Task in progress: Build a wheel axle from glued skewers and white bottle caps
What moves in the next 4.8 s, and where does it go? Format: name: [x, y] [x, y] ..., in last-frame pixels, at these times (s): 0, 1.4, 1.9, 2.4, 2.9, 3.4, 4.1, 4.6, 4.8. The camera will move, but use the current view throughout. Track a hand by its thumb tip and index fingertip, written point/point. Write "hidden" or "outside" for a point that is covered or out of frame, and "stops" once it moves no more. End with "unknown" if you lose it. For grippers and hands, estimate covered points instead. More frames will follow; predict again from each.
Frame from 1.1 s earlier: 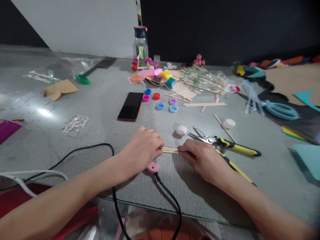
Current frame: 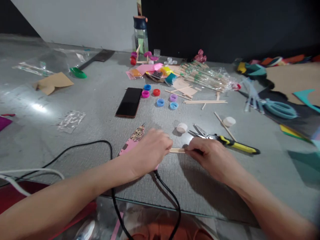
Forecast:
bundle of short wooden skewers: [178, 151] [177, 150] [178, 150] [178, 150] [177, 150] [176, 150] [182, 144] [183, 141] [184, 142]
left hand: [169, 150]/[164, 156] [169, 150]/[163, 151] [169, 150]/[164, 153] [169, 148]/[164, 154] [171, 150]/[164, 154] [169, 150]/[165, 151] [174, 144]/[176, 142] [175, 141]/[172, 142] [175, 141]/[173, 144]
right hand: [189, 150]/[191, 156] [190, 148]/[188, 151] [189, 149]/[191, 154] [190, 150]/[192, 155] [187, 150]/[189, 157] [188, 150]/[189, 155] [193, 147]/[191, 152] [193, 143]/[193, 150] [195, 143]/[197, 151]

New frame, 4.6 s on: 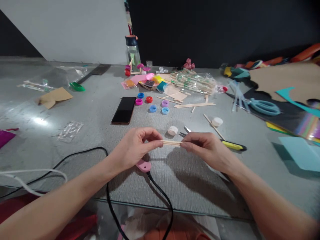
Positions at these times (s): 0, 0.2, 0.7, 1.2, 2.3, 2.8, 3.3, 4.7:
bundle of short wooden skewers: [172, 143] [173, 144] [173, 142] [174, 149] [170, 156] stops
left hand: [164, 143]/[162, 145] [164, 143]/[163, 146] [164, 143]/[163, 147] [164, 155]/[165, 154] [162, 155]/[157, 157] [156, 154]/[151, 159] [152, 157]/[151, 163] [162, 155]/[158, 159]
right hand: [180, 144]/[182, 151] [182, 144]/[186, 152] [183, 142]/[189, 152] [183, 150]/[184, 153] [179, 154]/[179, 158] [181, 155]/[180, 159] stops

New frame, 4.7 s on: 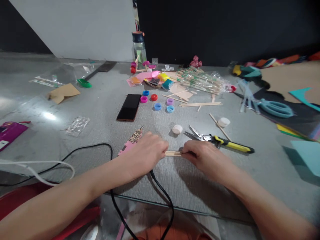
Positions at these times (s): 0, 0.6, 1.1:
pink hot glue gun: [130, 145] [130, 145] [126, 152]
left hand: [166, 152]/[161, 156] [124, 130]/[124, 124] [100, 134]/[103, 131]
right hand: [185, 153]/[186, 159] [186, 144]/[189, 149] [131, 168]/[138, 158]

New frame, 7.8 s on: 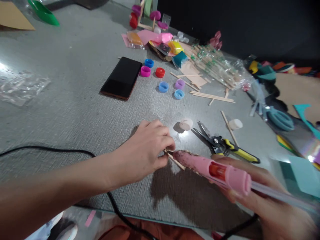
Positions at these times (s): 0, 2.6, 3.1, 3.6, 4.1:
bundle of short wooden skewers: [174, 160] [176, 158] [175, 158] [173, 172] hidden
pink hot glue gun: [213, 171] hidden hidden [140, 112] [46, 72]

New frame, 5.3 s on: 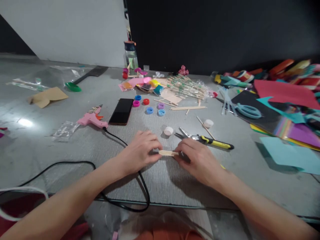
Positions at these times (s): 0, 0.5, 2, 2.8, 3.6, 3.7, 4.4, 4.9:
white bottle cap: [169, 131] [169, 131] [169, 131] [169, 131] [169, 131] [168, 131] [151, 151] [157, 145]
left hand: [161, 156]/[161, 153] [160, 158]/[158, 156] [160, 156]/[158, 160] [160, 157]/[157, 161] [163, 139]/[168, 129] [167, 138]/[172, 129] [153, 155]/[152, 151] [160, 148]/[159, 146]
right hand: [176, 154]/[177, 155] [175, 156]/[176, 159] [177, 155]/[178, 161] [177, 156]/[179, 162] [182, 155]/[178, 155] [188, 150]/[182, 149] [175, 160]/[177, 159] [176, 148]/[179, 151]

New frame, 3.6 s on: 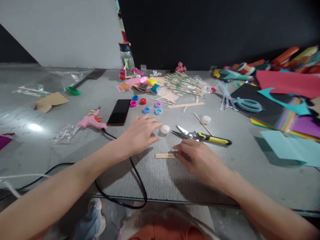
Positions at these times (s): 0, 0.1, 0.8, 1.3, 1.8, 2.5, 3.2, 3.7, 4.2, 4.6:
bundle of short wooden skewers: [166, 155] [165, 155] [164, 155] [165, 147] [166, 146] [167, 146] [166, 145] [167, 147] [169, 143] [170, 144]
white bottle cap: [165, 129] [164, 129] [147, 150] [153, 144] [154, 146] [153, 144] [155, 145] [156, 146] [158, 141] [158, 141]
left hand: [159, 138]/[163, 127] [163, 136]/[168, 128] [149, 153]/[148, 150] [156, 147]/[155, 144] [156, 150]/[156, 145] [156, 147]/[156, 143] [158, 149]/[157, 145] [159, 149]/[159, 146] [157, 139]/[157, 144] [160, 143]/[159, 149]
right hand: [177, 153]/[174, 152] [182, 148]/[177, 147] [171, 158]/[173, 157] [172, 146]/[175, 149] [172, 146]/[176, 149] [171, 147]/[175, 149] [172, 147]/[174, 149] [172, 148]/[174, 150] [175, 145]/[175, 145] [175, 147]/[172, 139]

